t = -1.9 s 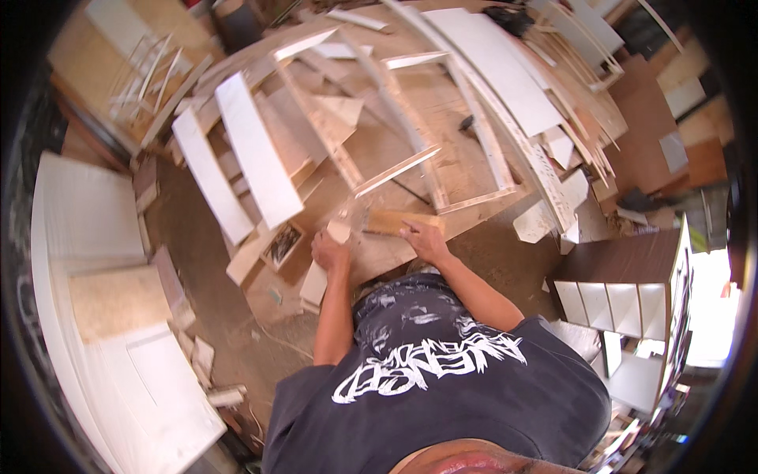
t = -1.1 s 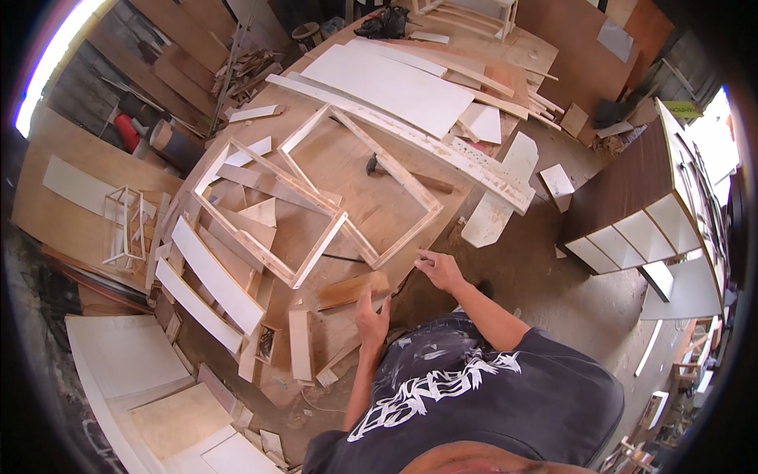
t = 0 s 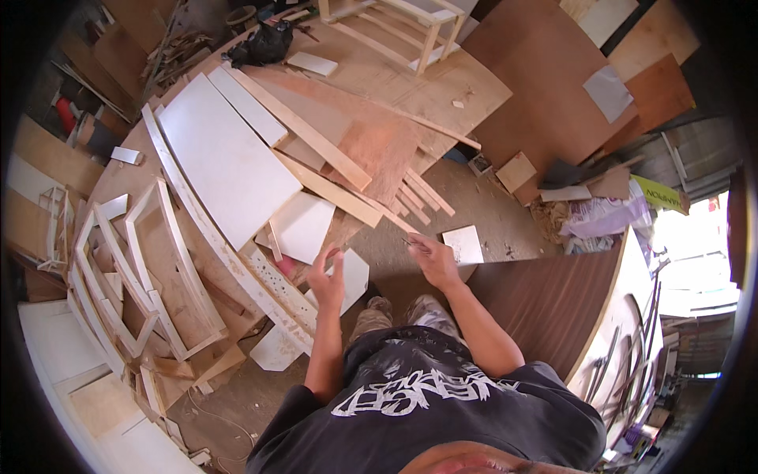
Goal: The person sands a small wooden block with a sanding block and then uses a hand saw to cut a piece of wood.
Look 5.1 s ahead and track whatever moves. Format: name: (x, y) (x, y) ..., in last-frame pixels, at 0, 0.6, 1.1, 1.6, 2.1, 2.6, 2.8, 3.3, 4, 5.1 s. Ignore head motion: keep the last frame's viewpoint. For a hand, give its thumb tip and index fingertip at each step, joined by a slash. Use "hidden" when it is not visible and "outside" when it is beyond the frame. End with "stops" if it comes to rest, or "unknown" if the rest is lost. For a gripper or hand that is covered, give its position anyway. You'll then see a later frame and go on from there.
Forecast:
hand saw with green handle: hidden hidden hidden hidden hidden hidden hidden hidden (290, 69) (357, 80)
left hand: (338, 254)/(330, 246) (375, 181)/(362, 180) (396, 162)/(384, 162) (397, 148)/(385, 148) (379, 118)/(368, 119) (360, 80)/(351, 79) (353, 82)/(345, 82) (365, 126)/(347, 119) (350, 119)/(335, 114) (382, 189)/(371, 189)
right hand: (413, 249)/(413, 234) (400, 130)/(395, 116) (411, 122)/(404, 115) (418, 119)/(411, 114) (392, 100)/(385, 97) (367, 63)/(361, 57) (366, 61)/(360, 55) (371, 111)/(357, 101) (364, 102)/(352, 90) (393, 113)/(393, 110)

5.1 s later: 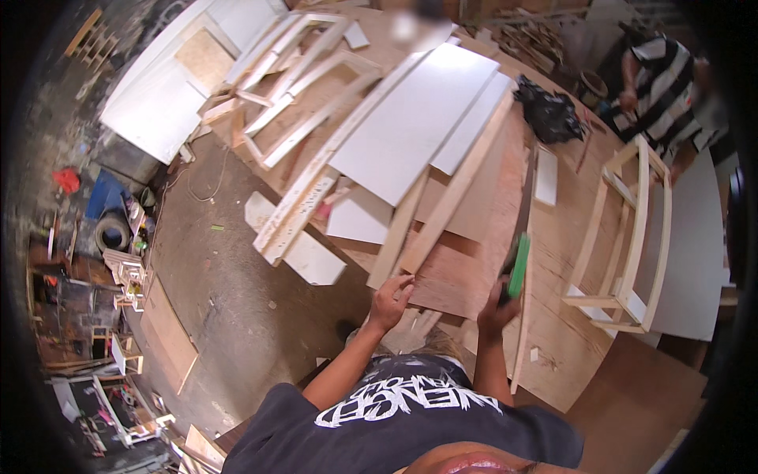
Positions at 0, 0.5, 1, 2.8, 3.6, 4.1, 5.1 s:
hand saw with green handle: (521, 231) (285, 270) (211, 257) (223, 131) (233, 109) stops
longer plywood strip: (221, 111) (221, 111) (221, 111) (237, 116) (222, 119) (210, 105) (213, 96)
left hand: (411, 287)/(411, 276) (272, 279)/(275, 273) (212, 280)/(216, 274) (236, 125)/(240, 109) (223, 126)/(227, 113) (210, 111)/(214, 97) (199, 94)/(207, 93)
right hand: (495, 282)/(499, 281) (306, 322)/(314, 326) (228, 281)/(234, 280) (208, 166)/(208, 167) (216, 129)/(225, 124) (212, 102)/(224, 102) (213, 102)/(226, 104)

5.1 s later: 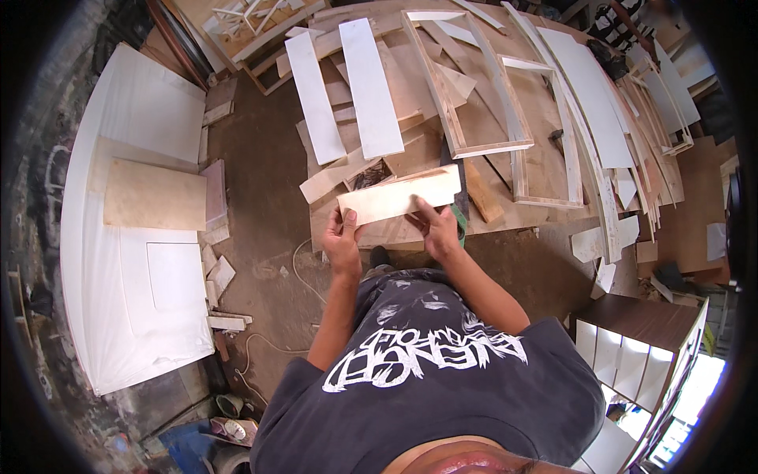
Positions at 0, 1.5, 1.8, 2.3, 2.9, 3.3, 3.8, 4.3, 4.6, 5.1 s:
dark pencil: (499, 173) (499, 173) (499, 173) (499, 173) (499, 173) (489, 169) (505, 169) (418, 199) stops
longer plywood strip: (399, 193) (398, 183) (399, 193) (406, 196) (398, 198) (381, 200) (395, 196) (404, 198) (405, 194) (410, 192)
left hand: (351, 211)/(348, 202) (395, 216)/(393, 200) (400, 217)/(398, 197) (398, 217)/(400, 201) (399, 214)/(396, 199) (386, 218)/(382, 198) (398, 215)/(392, 196) (398, 214)/(397, 197) (396, 211)/(398, 193) (401, 210)/(400, 190)
right hand: (419, 201)/(424, 190) (388, 205)/(418, 176) (385, 208)/(411, 181) (388, 204)/(415, 182) (475, 197)/(488, 191) (494, 182)/(499, 177) (503, 184)/(507, 179) (387, 212)/(419, 182) (383, 206)/(418, 182) (391, 202)/(420, 183)

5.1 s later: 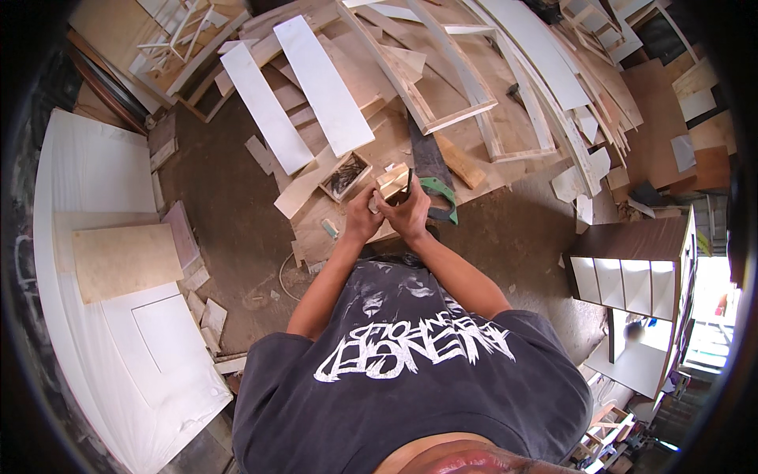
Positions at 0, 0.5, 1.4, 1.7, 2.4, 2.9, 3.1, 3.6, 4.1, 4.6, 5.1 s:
dark pencil: (409, 184) (463, 204) (428, 208) (427, 204) (464, 189) (426, 204) (452, 193) (437, 205) (488, 175) (484, 158) (480, 144)
longer plywood strip: (392, 179) (393, 183) (392, 181) (393, 181) (394, 184) (396, 182) (393, 182) (393, 182) (395, 186) (381, 156) (408, 169)
shorter plywood strip: (398, 188) (397, 193) (398, 190) (399, 190) (399, 194) (402, 190) (398, 192) (399, 191) (399, 194) (407, 172) (465, 150)
left hand: (387, 200)/(381, 180) (389, 203)/(382, 183) (390, 203)/(383, 185) (390, 203)/(383, 187) (392, 203)/(385, 187) (392, 203)/(385, 187) (390, 203)/(383, 186) (390, 203)/(384, 187) (391, 205)/(383, 188) (402, 191)/(390, 175) (403, 165)/(397, 163)
right hand: (376, 194)/(401, 167) (461, 198)/(441, 191) (405, 205)/(405, 197) (405, 201)/(405, 194) (447, 181)/(448, 177) (405, 204)/(406, 195) (423, 187)/(426, 182) (413, 205)/(416, 198) (474, 168)/(476, 165) (409, 210)/(420, 164) (458, 168)/(470, 140)

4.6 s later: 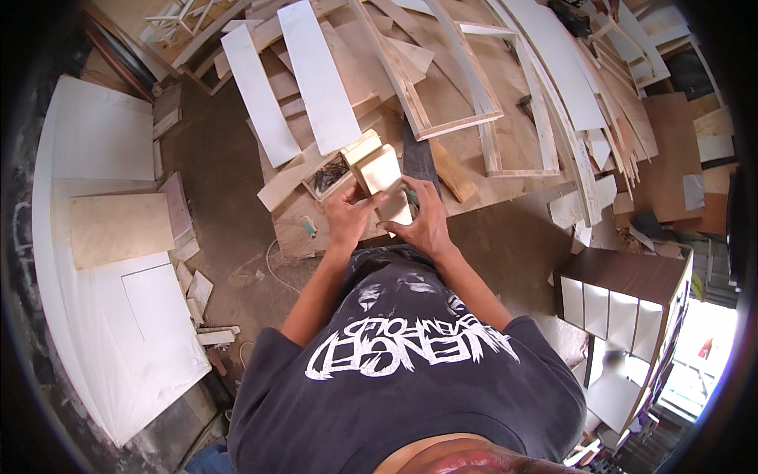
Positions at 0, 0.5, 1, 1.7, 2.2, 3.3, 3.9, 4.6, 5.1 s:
hand saw with green handle: (418, 164) (418, 164) (418, 164) (418, 164) (418, 164) (426, 298) (386, 298) (383, 277) (383, 281)
dark pencil: (474, 179) (474, 160) (455, 171) (474, 154) (483, 156) (483, 156) (483, 156) hidden hidden
longer plywood strip: (366, 160) (392, 177) (386, 205) (375, 212) (361, 215) (376, 231) (381, 223) stops
shorter plywood strip: (387, 185) (458, 164) (445, 176) (464, 170) (476, 169) (476, 169) (476, 169) (476, 169) hidden
left hand: (383, 199)/(374, 180) (387, 174)/(383, 169) (372, 191)/(376, 189) (367, 198)/(362, 188) (355, 204)/(355, 194) (374, 246)/(396, 228) (375, 242)/(402, 231) (378, 250)/(405, 240) (378, 249)/(405, 240)
right hand: (386, 222)/(403, 176) (448, 181)/(467, 153) (455, 179)/(457, 170) (468, 168)/(474, 158) (449, 177)/(458, 161) (378, 346)/(381, 347) (332, 332)/(329, 327) (331, 305)/(327, 300) (329, 309)/(325, 305)

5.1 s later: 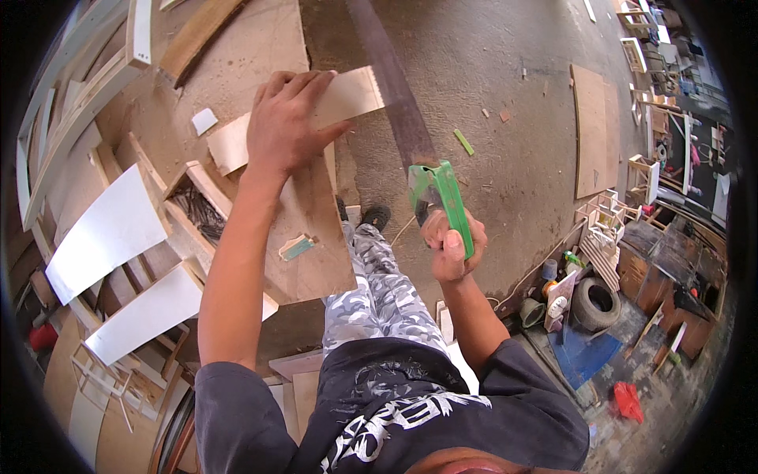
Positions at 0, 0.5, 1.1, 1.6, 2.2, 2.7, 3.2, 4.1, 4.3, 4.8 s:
hand saw with green handle: (406, 121) (401, 123) (403, 121) (401, 120) (397, 112) (398, 121) (397, 123) (397, 112) (402, 136) (405, 140)
right hand: (449, 233)/(437, 233) (450, 233)/(439, 235) (452, 231)/(438, 234) (451, 225)/(436, 229) (446, 221)/(433, 227) (445, 233)/(438, 242) (436, 236)/(432, 244) (434, 224)/(427, 236) (438, 247)/(432, 254) (442, 254)/(434, 262)

